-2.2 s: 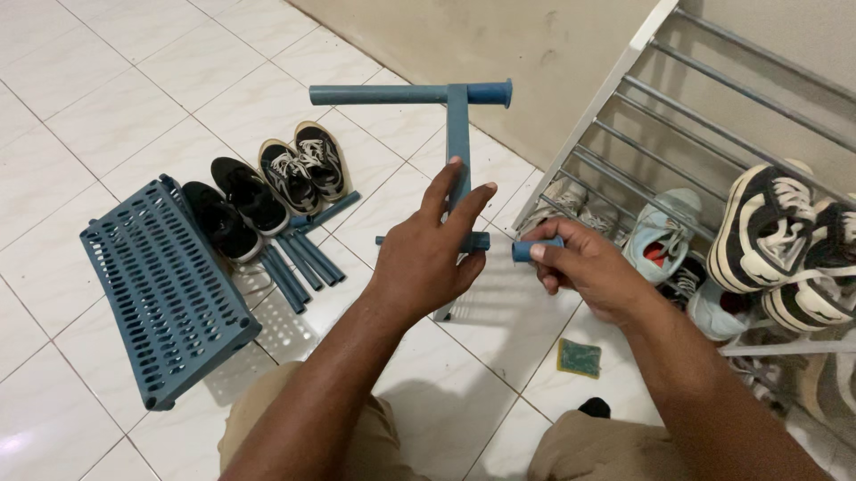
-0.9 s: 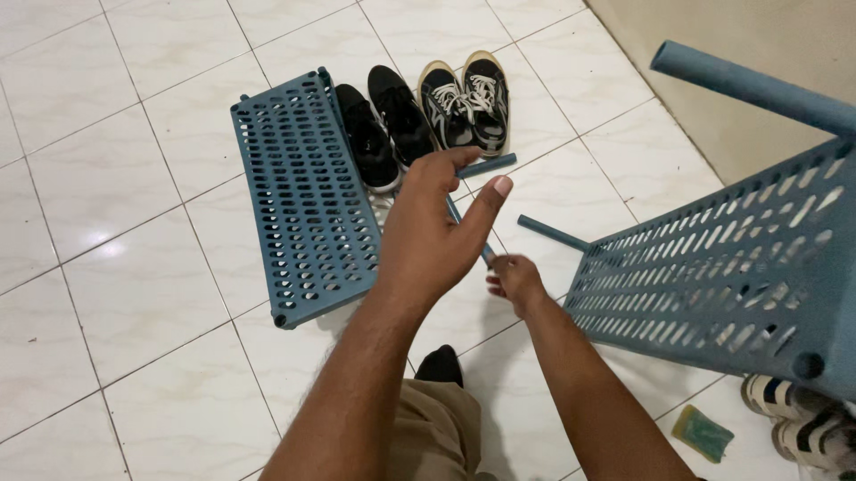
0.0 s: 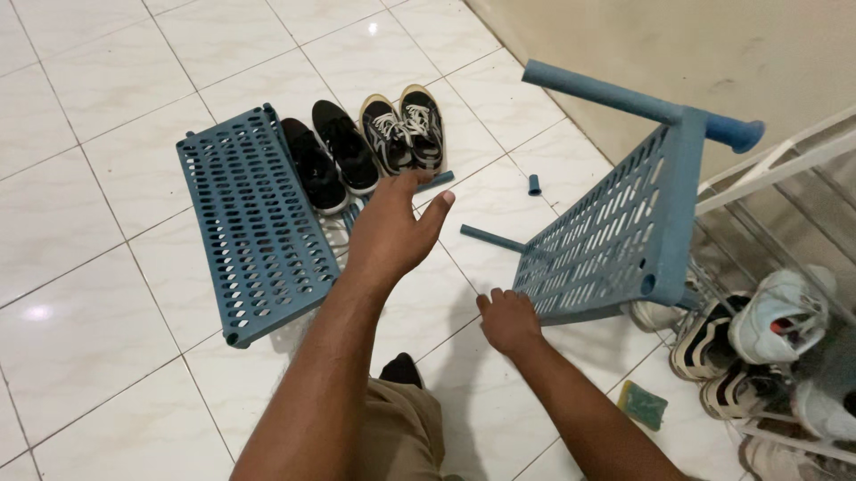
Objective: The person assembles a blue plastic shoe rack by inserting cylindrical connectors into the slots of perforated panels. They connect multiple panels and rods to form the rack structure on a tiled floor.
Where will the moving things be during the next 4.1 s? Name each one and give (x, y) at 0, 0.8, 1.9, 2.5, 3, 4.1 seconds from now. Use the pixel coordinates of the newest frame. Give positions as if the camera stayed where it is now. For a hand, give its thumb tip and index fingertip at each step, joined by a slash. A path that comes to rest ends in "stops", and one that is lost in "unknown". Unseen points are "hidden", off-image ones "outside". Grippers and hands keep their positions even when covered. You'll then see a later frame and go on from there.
blue perforated shelf panel: (609, 234) (729, 281) (705, 270) (737, 390) stops
small blue flared foot cap: (534, 184) (534, 184) (534, 184) (534, 184) (534, 184) (455, 164)
small blue flared foot cap: (733, 132) hidden outside hidden hidden hidden
blue plastic rod: (602, 92) (822, 127) (726, 180) hidden hidden hidden
left hand: (449, 194)/(428, 177) (462, 246)/(439, 224) (491, 257)/(469, 233) (455, 202)/(438, 177) (455, 184)/(440, 151) (458, 149)/(446, 142)
right hand: (488, 323)/(492, 299) (580, 326)/(587, 311) (593, 323)/(591, 294) (519, 246)/(534, 219) (538, 189)/(561, 161) (469, 219)/(479, 215)

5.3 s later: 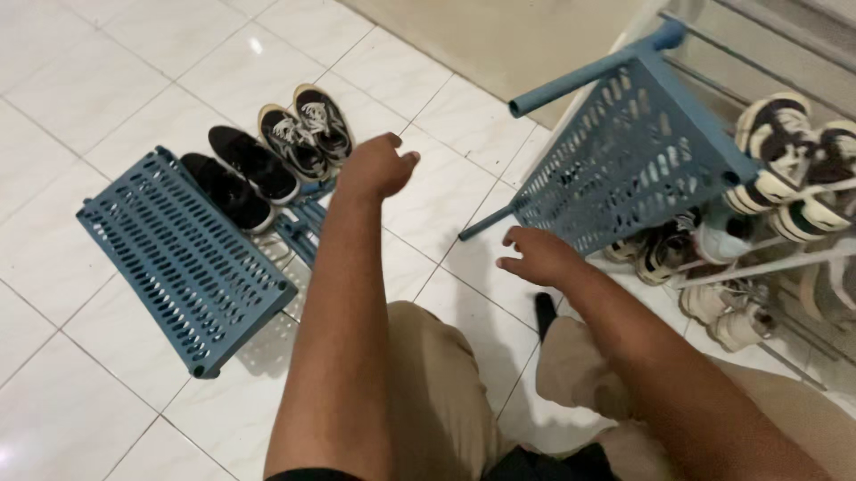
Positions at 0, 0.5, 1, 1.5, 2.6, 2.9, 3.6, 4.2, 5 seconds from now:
blue perforated shelf panel: (622, 160) (589, 187) (540, 173) (511, 223) (508, 200) (510, 193) (511, 191) (508, 193) (504, 192)
small blue flared foot cap: (666, 35) (627, 67) (586, 79) (528, 115) (551, 241) (557, 235) (544, 221) (547, 226) (550, 232)
blue plastic rod: (572, 80) (528, 104) (476, 94) (404, 161) (455, 234) (464, 227) (453, 221) (452, 223) (445, 218)
left hand: (415, 157)/(394, 145) (503, 190)/(467, 156) (462, 155)/(443, 90) (450, 153)/(446, 141) (495, 250)/(498, 240) (511, 248)/(505, 243) (502, 243)/(497, 239) (488, 251)/(490, 249) (489, 239)/(482, 240)
right hand: (501, 268)/(509, 248) (602, 249)/(630, 220) (544, 266)/(559, 269) (536, 284)/(527, 269) (538, 219)/(542, 257) (544, 206)/(549, 255) (541, 209)/(552, 231) (532, 218)/(533, 257) (532, 221)/(536, 257)

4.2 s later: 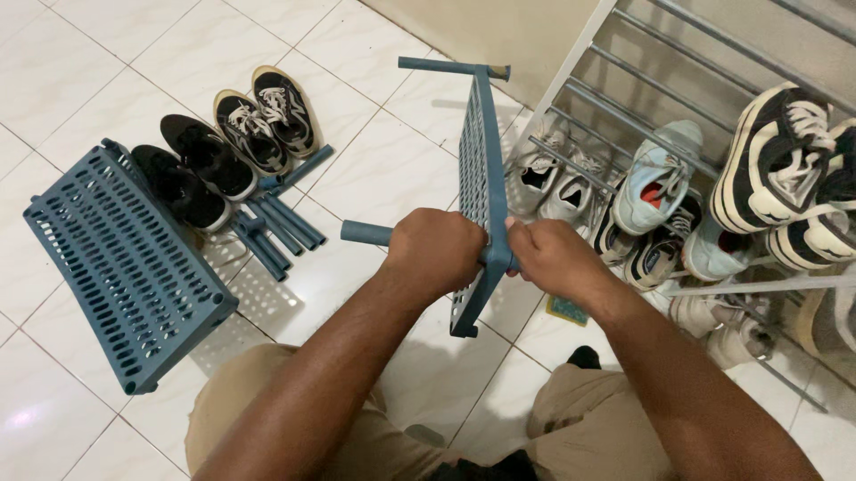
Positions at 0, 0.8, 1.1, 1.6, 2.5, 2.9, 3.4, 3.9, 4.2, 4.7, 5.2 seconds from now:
small blue flared foot cap: (522, 244) (527, 252) (512, 246) (526, 237) (532, 224) (533, 233) (535, 225) (539, 219) (531, 222) (532, 224) (537, 227)
blue plastic rod: (412, 240) (403, 234) (399, 231) (394, 225) (401, 224) (403, 223) (402, 220) stops
left hand: (460, 265)/(463, 260) (461, 251)/(454, 252) (460, 254)/(457, 245) (460, 241)/(450, 232) (462, 244)/(453, 223) (467, 248)/(460, 235) (466, 243)/(462, 227) (463, 240)/(458, 224) (467, 241)/(462, 223) stops
right hand: (511, 222)/(515, 265) (510, 228)/(517, 267) (508, 228)/(514, 258) (536, 216)/(524, 237) (543, 219)/(529, 222) (541, 220)/(541, 240) (546, 215)/(535, 229) (537, 220)/(530, 220) (537, 211)/(541, 228) (543, 204)/(540, 230) (544, 193)/(540, 228)

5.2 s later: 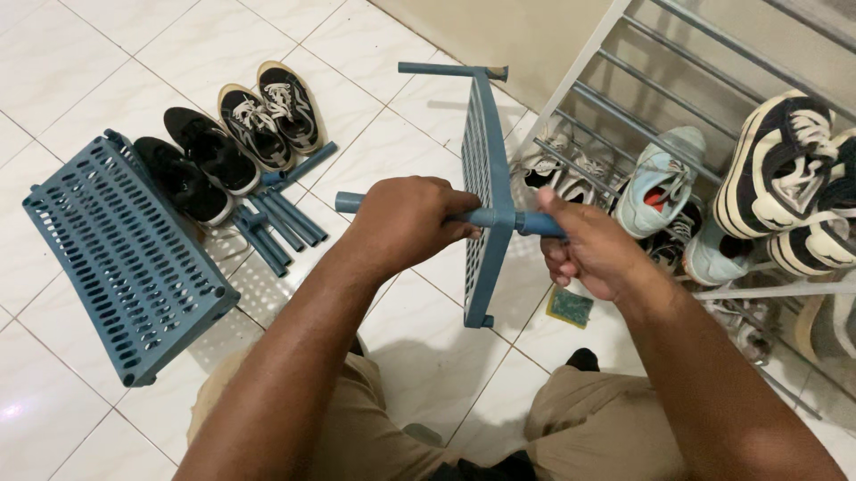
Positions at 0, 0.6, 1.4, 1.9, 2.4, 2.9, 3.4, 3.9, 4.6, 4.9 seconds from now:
blue perforated shelf panel: (486, 190) (486, 182) (487, 164) (485, 164) (488, 162) (486, 163) (487, 166) (479, 159) (484, 138) (484, 141)
small blue flared foot cap: (543, 224) (542, 212) (534, 187) (540, 189) (535, 189) (539, 188) (545, 175) (495, 207) (349, 195) (355, 131)
blue plastic rod: (412, 210) (416, 207) (415, 190) (415, 190) (417, 190) (418, 190) (436, 240) (426, 263) (433, 258) (432, 257)
left hand: (475, 237)/(475, 219) (474, 229)/(472, 210) (470, 206)/(472, 192) (472, 208)/(470, 194) (474, 208)/(473, 195) (472, 211)/(473, 196) (478, 259)/(483, 245) (442, 267)/(448, 266) (442, 262)/(440, 263) (439, 264)/(438, 263)
right hand: (551, 191)/(546, 226) (548, 174)/(537, 216) (530, 170)/(530, 184) (532, 187)/(534, 185) (538, 171)/(544, 188) (536, 173)/(542, 187) (548, 173)/(544, 167) (496, 214)/(500, 202) (358, 196)/(382, 190) (362, 200)/(382, 192)

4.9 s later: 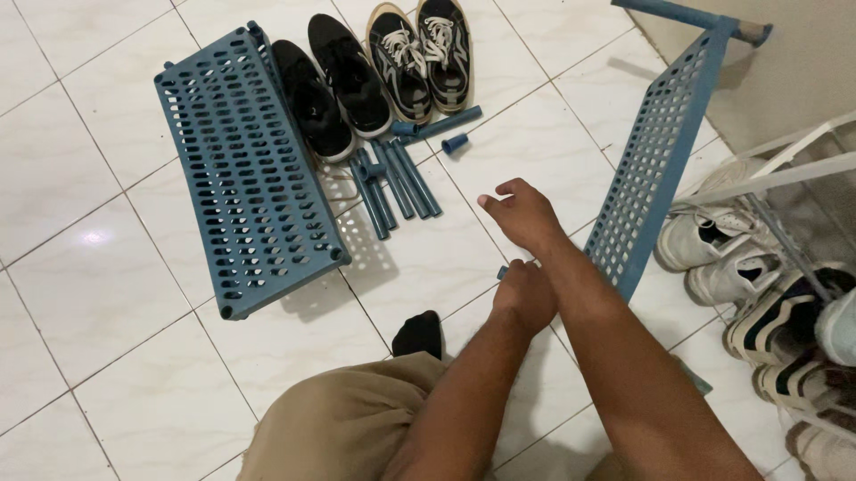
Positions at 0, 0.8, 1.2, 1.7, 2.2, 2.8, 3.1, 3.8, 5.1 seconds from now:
blue perforated shelf panel: (655, 167) (659, 188) (697, 242) (706, 232) (696, 232) (702, 236) (696, 234) (662, 206) (598, 205)
blue plastic rod: (535, 283) (561, 287) (619, 315) (605, 343) (589, 328) (614, 296) (606, 296) (592, 243) (495, 232)
left hand: (543, 295)/(540, 292) (573, 305)/(567, 303) (686, 395)/(658, 351) (725, 432)/(690, 387) (705, 409)/(660, 367) (691, 371)/(672, 335) (688, 365)/(630, 348) (644, 298)/(612, 280) (504, 235)/(489, 239)
right hand: (480, 199)/(501, 192) (634, 330)/(656, 294) (741, 361)/(743, 333) (735, 339)/(718, 368) (714, 323)/(701, 347) (746, 298)/(705, 308) (732, 295)/(696, 312) (666, 312)/(661, 335) (498, 267)/(509, 227)

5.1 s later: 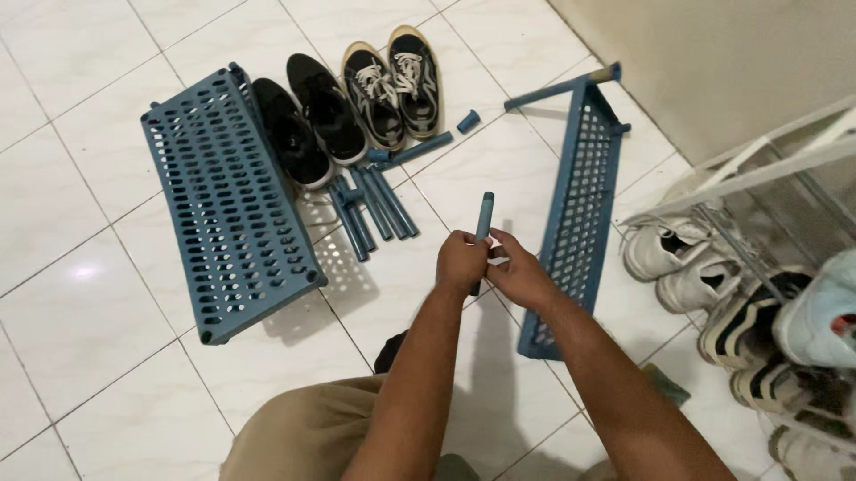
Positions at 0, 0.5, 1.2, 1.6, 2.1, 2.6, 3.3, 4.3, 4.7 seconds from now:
blue perforated shelf panel: (582, 220) (582, 220) (582, 220) (582, 220) (582, 220) (569, 228) (684, 267) (576, 291) (533, 279)
blue plastic rod: (481, 240) (460, 246) (390, 205) stops
left hand: (487, 239)/(474, 244) (449, 241)/(442, 241) (414, 238)/(403, 242) (409, 236)/(392, 228) (512, 228)/(485, 223) (551, 223)/(535, 216) (673, 328)/(644, 297) (550, 314)/(530, 288) (513, 270)/(496, 257)
right hand: (482, 268)/(491, 231) (449, 251)/(452, 254) (445, 257)/(452, 230) (452, 235)/(456, 220) (531, 245)/(533, 229) (622, 295)/(629, 278) (685, 301)/(703, 267) (576, 263)/(597, 249) (530, 253)/(548, 244)

